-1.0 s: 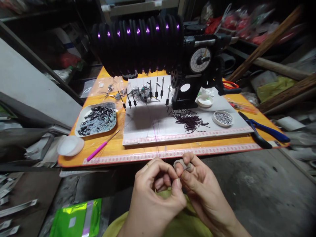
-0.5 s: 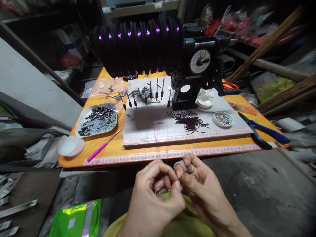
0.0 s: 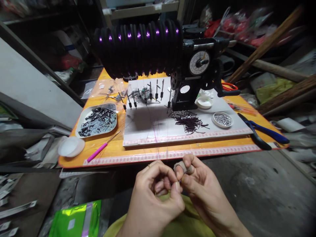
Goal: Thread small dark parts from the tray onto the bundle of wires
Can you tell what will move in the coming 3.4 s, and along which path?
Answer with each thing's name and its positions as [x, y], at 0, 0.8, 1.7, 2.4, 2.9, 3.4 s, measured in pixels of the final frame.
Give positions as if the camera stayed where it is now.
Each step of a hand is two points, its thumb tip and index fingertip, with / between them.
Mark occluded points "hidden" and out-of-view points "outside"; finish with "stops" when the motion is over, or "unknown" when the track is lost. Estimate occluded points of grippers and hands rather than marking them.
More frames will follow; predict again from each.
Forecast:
left hand: [177, 189]/[177, 188] [177, 189]/[178, 189] [174, 182]/[178, 186] [175, 184]/[179, 187] [174, 185]/[179, 187] [177, 185]/[186, 179]

